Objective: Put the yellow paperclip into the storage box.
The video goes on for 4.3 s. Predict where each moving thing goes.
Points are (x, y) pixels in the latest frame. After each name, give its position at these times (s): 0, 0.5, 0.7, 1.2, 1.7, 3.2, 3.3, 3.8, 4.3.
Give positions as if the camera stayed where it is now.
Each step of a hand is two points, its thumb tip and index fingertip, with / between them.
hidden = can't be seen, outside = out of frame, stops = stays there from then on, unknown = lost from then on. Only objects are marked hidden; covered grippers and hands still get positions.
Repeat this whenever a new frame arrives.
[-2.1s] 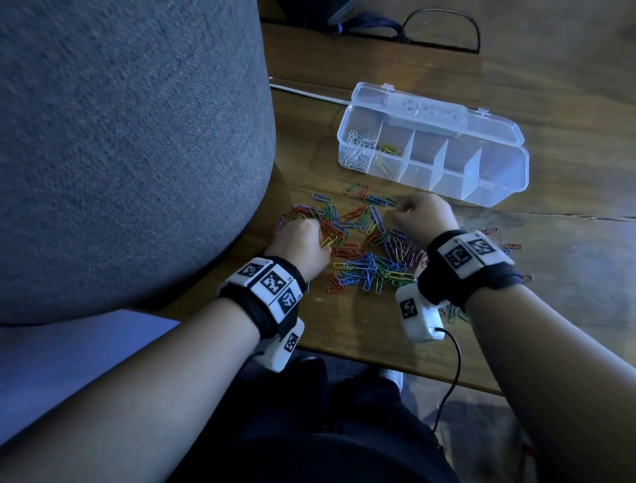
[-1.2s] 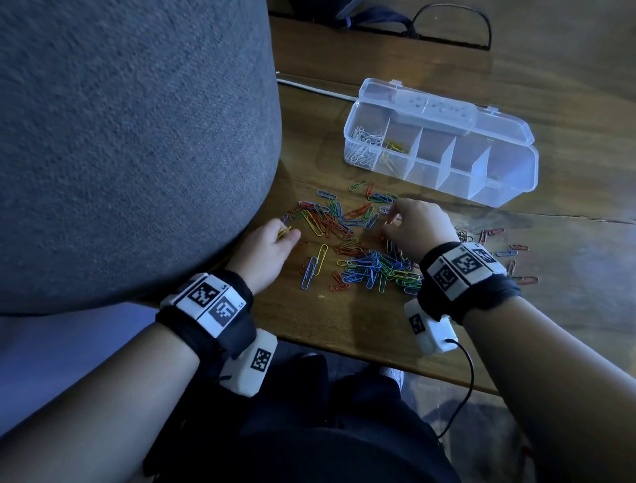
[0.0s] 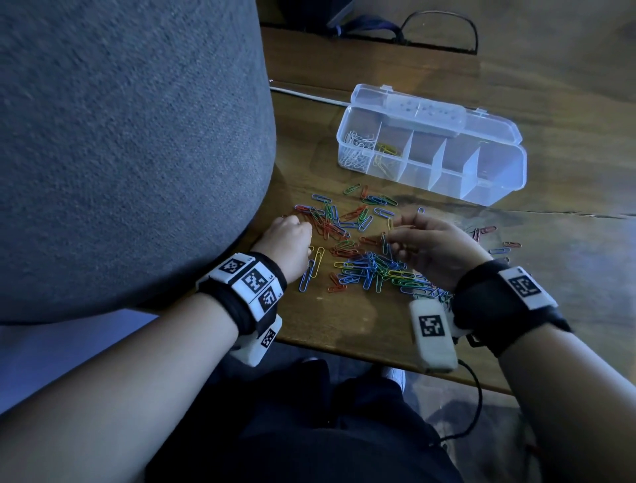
bunch of yellow paperclips: (310, 249) (362, 122) (388, 131) hidden hidden hidden hidden hidden hidden
large yellow paperclip: (317, 262) (317, 262) (317, 262) (317, 262) (317, 262) (341, 260) (339, 260) (337, 250) (360, 240)
yellow paperclip: (399, 274) (399, 274) (399, 274) (399, 274) (399, 274) (399, 274) (399, 274) (406, 273) (460, 263)
left hand: (307, 244)/(305, 241) (367, 135)/(383, 139) (402, 105)/(403, 117) (354, 182)/(354, 191) (327, 265)/(317, 265) (343, 259)/(339, 262) (341, 262)/(337, 264) (337, 253)/(332, 256) (355, 250)/(368, 255)
right hand: (390, 237)/(390, 225) (435, 128)/(428, 131) (431, 96)/(410, 123) (414, 181)/(406, 186) (353, 263)/(349, 263) (412, 273)/(413, 274) (405, 272)/(410, 270) (414, 269)/(414, 267) (457, 269)/(462, 267)

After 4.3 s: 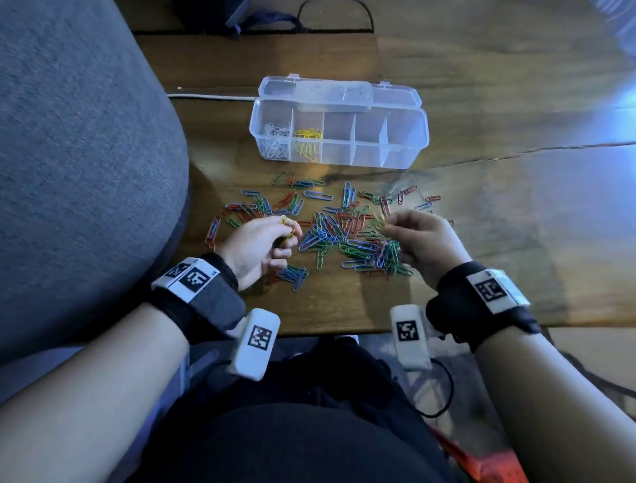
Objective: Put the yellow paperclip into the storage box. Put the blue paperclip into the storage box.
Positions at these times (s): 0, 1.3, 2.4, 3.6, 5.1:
large blue paperclip: (247, 270) (247, 270) (247, 270) (247, 268) (256, 239)
left hand: (288, 234)/(299, 235) (343, 252)/(358, 219) (282, 123)/(287, 117) (250, 285)/(242, 271) (254, 251)/(257, 231)
right hand: (385, 231)/(386, 227) (424, 266)/(423, 228) (340, 118)/(330, 113) (331, 292)/(305, 276) (350, 235)/(348, 232)

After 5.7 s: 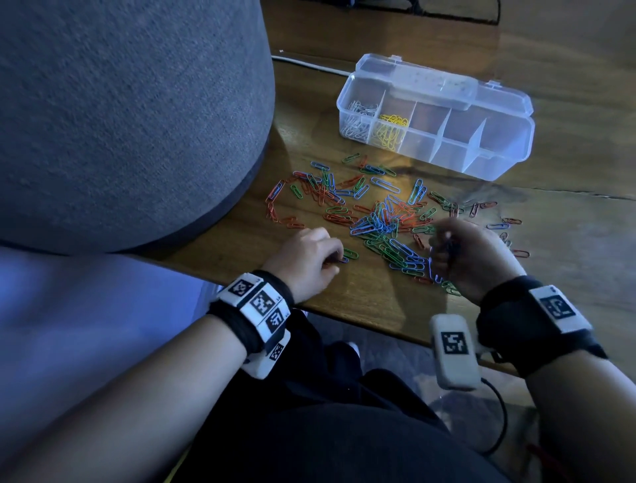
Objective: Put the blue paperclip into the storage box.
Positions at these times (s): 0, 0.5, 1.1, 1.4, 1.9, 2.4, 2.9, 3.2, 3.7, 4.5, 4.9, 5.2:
large blue paperclip: hidden hidden (365, 187) (397, 115) hidden hidden hidden hidden hidden hidden hidden hidden
bunch of blue paperclips: (449, 244) (397, 243) (468, 213) (486, 154) (422, 130) stops
bunch of blue paperclips: hidden hidden hidden hidden hidden hidden hidden (373, 166) (365, 180) (366, 162) (366, 154) (367, 148)
bunch of blue paperclips: hidden hidden hidden hidden hidden (420, 189) (413, 197) (432, 185) (432, 194) (429, 185) (427, 181) (425, 178)
left hand: (337, 267)/(339, 257) (351, 232)/(353, 235) (374, 167)/(379, 182) (406, 95)/(420, 106) (433, 28)/(430, 84) (364, 158)/(370, 162) (366, 170)/(371, 170) (366, 171)/(364, 171) (361, 180)/(369, 180) (376, 160)/(378, 167) (383, 179)/(378, 180) (352, 155)/(367, 157)
right hand: (432, 225)/(448, 237) (408, 245)/(409, 245) (471, 202)/(482, 197) (484, 139)/(484, 132) (459, 42)/(435, 80) (441, 184)/(436, 189) (425, 195)/(429, 196) (435, 200)/(436, 190) (426, 210)/(433, 208) (413, 174)/(425, 186) (407, 191)/(406, 195) (418, 175)/(419, 174)

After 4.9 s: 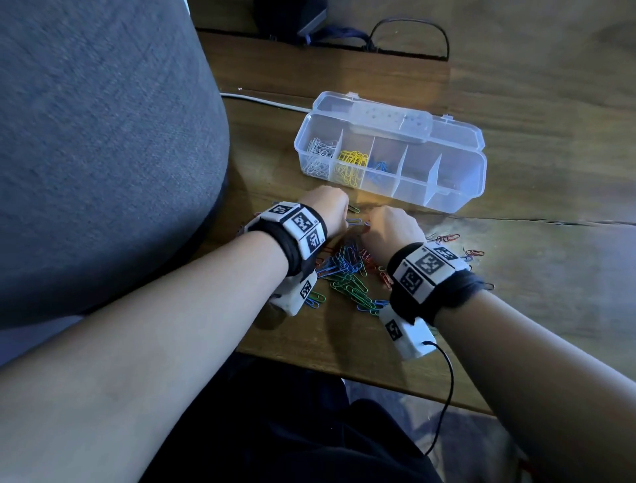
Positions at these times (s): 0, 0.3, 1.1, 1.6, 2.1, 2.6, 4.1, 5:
bunch of blue paperclips: (327, 195) (327, 188) (318, 197) (313, 202) (348, 144) hidden hidden hidden
bunch of blue paperclips: (387, 221) (386, 218) (382, 223) (380, 227) (442, 159) hidden hidden hidden
left hand: (347, 216)/(342, 217) (313, 196)/(327, 198) (328, 223)/(328, 228) (326, 194)/(329, 191) (348, 94)/(373, 131) (365, 73)/(375, 127) (262, 226)/(276, 218) (262, 200)/(268, 188)
right hand: (370, 229)/(370, 232) (380, 213)/(380, 214) (359, 233)/(363, 239) (373, 217)/(367, 218) (448, 121)/(420, 147) (458, 93)/(419, 136) (334, 240)/(307, 223) (319, 237)/(317, 238)

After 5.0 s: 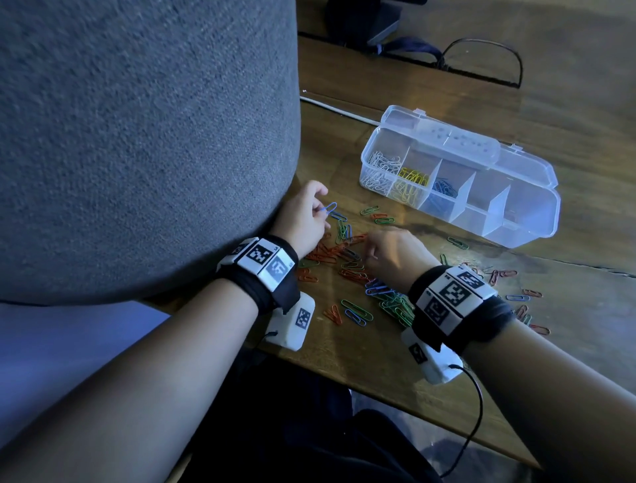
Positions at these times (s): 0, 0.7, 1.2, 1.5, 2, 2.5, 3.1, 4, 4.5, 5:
bunch of blue paperclips: (330, 208) (332, 215) (313, 220) (297, 250) (349, 248) (348, 243) (427, 184) hidden hidden hidden
bunch of blue paperclips: hidden hidden hidden (384, 227) (395, 269) (445, 244) (516, 209) hidden hidden hidden
left hand: (320, 209)/(327, 197) (322, 214)/(326, 215) (305, 225)/(322, 223) (303, 235)/(306, 238) (354, 250)/(356, 250) (355, 248)/(351, 252) (439, 165)/(449, 176) (370, 268)/(372, 271) (355, 308)/(354, 304) (336, 289)/(337, 280)
right hand: (372, 253)/(368, 254) (358, 228)/(363, 225) (356, 234)/(363, 238) (384, 236)/(385, 231) (395, 275)/(400, 277) (416, 274)/(425, 278) (525, 175)/(500, 189) (425, 286)/(419, 285) (396, 300)/(393, 301) (425, 300)/(426, 293)

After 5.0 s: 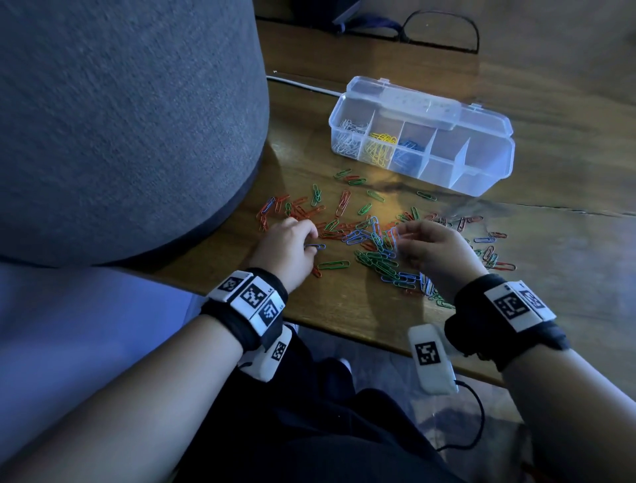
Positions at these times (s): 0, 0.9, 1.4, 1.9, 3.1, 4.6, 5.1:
bunch of blue paperclips: (316, 245) hidden hidden (328, 221) hidden hidden hidden
bunch of blue paperclips: (394, 239) hidden hidden (401, 223) hidden hidden hidden
left hand: (314, 244)/(315, 237) (343, 216)/(345, 224) (347, 230)/(346, 234) (338, 224)/(338, 227) (353, 234)/(346, 240) (409, 59)/(412, 115) (381, 166)/(389, 167)
right hand: (397, 246)/(396, 236) (383, 228)/(388, 225) (393, 224)/(398, 225) (405, 219)/(403, 216) (389, 231)/(387, 232) (485, 74)/(446, 128) (435, 215)/(427, 216)

